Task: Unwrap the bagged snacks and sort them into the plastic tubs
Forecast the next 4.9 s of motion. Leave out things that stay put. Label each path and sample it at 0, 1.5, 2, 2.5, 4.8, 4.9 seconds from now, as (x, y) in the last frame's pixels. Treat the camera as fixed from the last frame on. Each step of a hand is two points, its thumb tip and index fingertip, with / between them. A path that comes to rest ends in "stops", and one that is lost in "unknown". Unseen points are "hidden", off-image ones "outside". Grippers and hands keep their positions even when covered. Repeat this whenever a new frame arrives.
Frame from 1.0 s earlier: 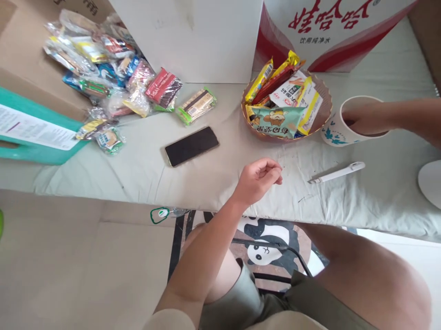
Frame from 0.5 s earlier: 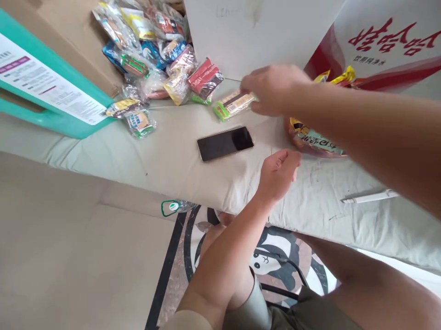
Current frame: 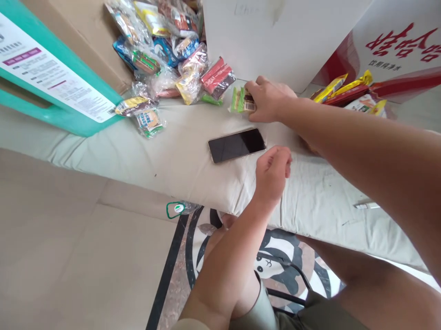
green-ended snack bar pack: (245, 100) (309, 182) stops
brown bowl of snacks: (348, 96) (395, 103) outside hidden hidden hidden
paper cup holding crumpled wrap: (423, 145) (423, 145) (423, 145) outside hidden hidden
left hand: (285, 151)/(285, 167) (354, 115)/(333, 117) (422, 112)/(384, 127) (423, 121)/(433, 122) (220, 137)/(232, 141) (219, 138)/(229, 141)
right hand: (252, 115)/(247, 96) (394, 143)/(401, 154) outside unknown

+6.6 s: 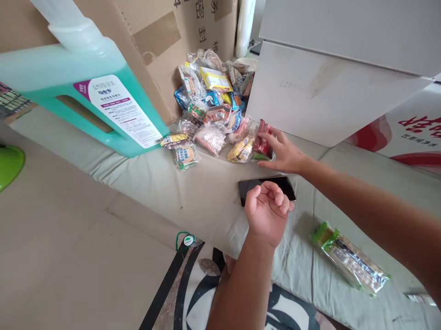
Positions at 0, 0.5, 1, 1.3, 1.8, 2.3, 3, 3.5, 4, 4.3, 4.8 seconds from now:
green-ended snack bar pack: (350, 259) (350, 259) (350, 259) (350, 259) (350, 259) (350, 259) (350, 259) (350, 259) (350, 259) (350, 259) (374, 256)
clear plastic tub: hidden hidden hidden hidden hidden outside outside outside (423, 181) stops
white utility knife: (420, 298) (420, 298) (420, 298) (420, 298) (420, 298) (420, 298) (420, 298) (420, 298) (420, 298) (420, 298) (429, 280)
wrapped red snack pack: (264, 140) (267, 128) stops
left hand: (260, 185)/(275, 193) (326, 194)/(313, 200) outside outside outside outside outside outside (398, 181)/(413, 187) (391, 198)/(381, 199) (375, 276)/(368, 246)
right hand: (257, 161)/(258, 131) (351, 203)/(346, 192) outside outside outside outside unknown

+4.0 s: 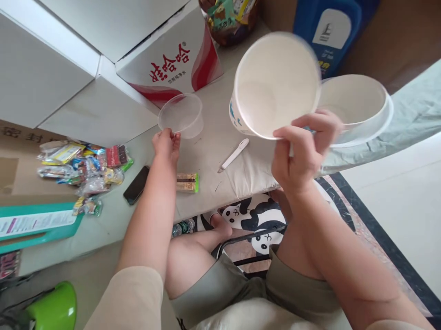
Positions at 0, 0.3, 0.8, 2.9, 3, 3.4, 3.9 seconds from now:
green-ended snack bar pack: (186, 183) (186, 183) (186, 181) hidden (161, 171) (182, 171) (182, 173)
empty white paper cup with blue print: (276, 87) (226, 114) (213, 117) stops
white utility knife: (234, 155) (234, 155) (238, 159) (185, 194) (196, 182) (218, 168) (218, 168)
clear plastic wrap: hidden hidden hidden hidden (169, 173) (190, 180) (186, 199)
left hand: (171, 129)/(167, 131) (155, 151)/(154, 155) (189, 191)/(187, 176) unknown
right hand: (265, 133)/(259, 131) (230, 127)/(222, 123) (237, 166)/(227, 159) (186, 197)/(196, 203) (197, 184)/(204, 187) (196, 178)/(196, 161) (193, 201)/(192, 206)

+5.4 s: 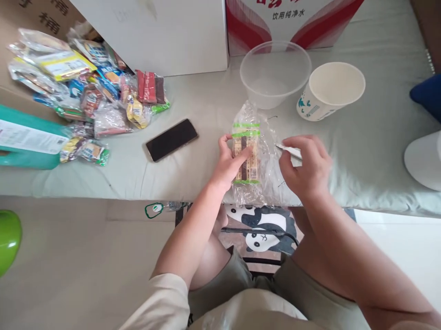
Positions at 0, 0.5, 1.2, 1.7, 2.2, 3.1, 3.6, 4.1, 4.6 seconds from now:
green-ended snack bar pack: (245, 156) (255, 159) (263, 162) (262, 156) (260, 162) (306, 148) (361, 131) (269, 73) (269, 73)
clear plastic wrap: (249, 156) (259, 153) (267, 150) (264, 157) (242, 164) (239, 150) (239, 157) (240, 168) (248, 188)
left hand: (253, 144)/(234, 139) (250, 144)/(247, 137) (249, 144)/(246, 157) (254, 142)/(246, 157) (229, 147)/(221, 140) (213, 116)/(213, 139) (211, 119)/(207, 138) (228, 134)/(223, 144) (260, 152)/(250, 161)
right hand: (279, 155)/(278, 145) (257, 159)/(261, 150) (262, 147)/(265, 146) (258, 154)/(265, 146) (262, 160)/(268, 156) unknown

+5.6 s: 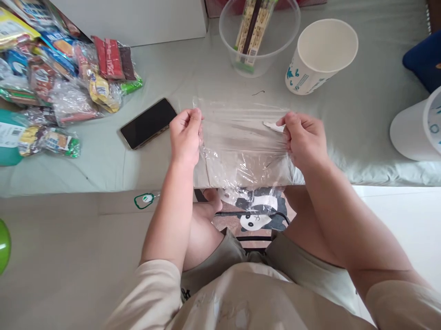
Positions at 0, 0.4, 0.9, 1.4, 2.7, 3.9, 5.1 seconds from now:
clear plastic wrap: (243, 151) (238, 145) (239, 144) (241, 130) (237, 146) (217, 151) (246, 141)
left hand: (204, 99)/(200, 121) (169, 99)/(172, 117) (177, 92)/(185, 113) (194, 114)/(178, 113) (195, 130)/(197, 136) (157, 132)/(164, 150) (201, 174)/(197, 143)
right hand: (285, 107)/(278, 128) (289, 109)/(297, 123) unknown

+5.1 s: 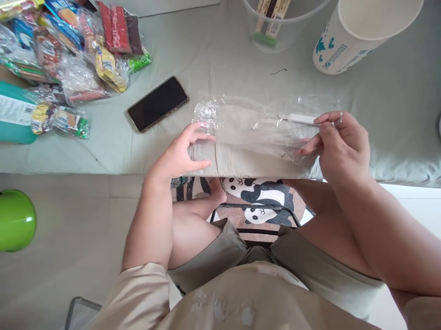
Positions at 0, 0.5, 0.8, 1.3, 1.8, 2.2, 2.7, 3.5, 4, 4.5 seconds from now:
clear plastic wrap: (260, 126) (253, 134) (247, 133) (242, 133) (233, 130) (233, 128) (239, 129) stops
left hand: (209, 161)/(207, 126) (186, 139)/(195, 140) (196, 124)/(188, 109) (194, 113)/(189, 111) (239, 142)/(245, 126) (250, 154)/(255, 135) stops
right hand: (316, 125)/(315, 125) (315, 126)/(312, 121) (299, 136)/(300, 119) (290, 145)/(297, 121) (282, 145)/(288, 136) (276, 146)/(283, 143) (299, 120)/(308, 99) (288, 144)/(280, 141) (297, 130)/(290, 128) unknown

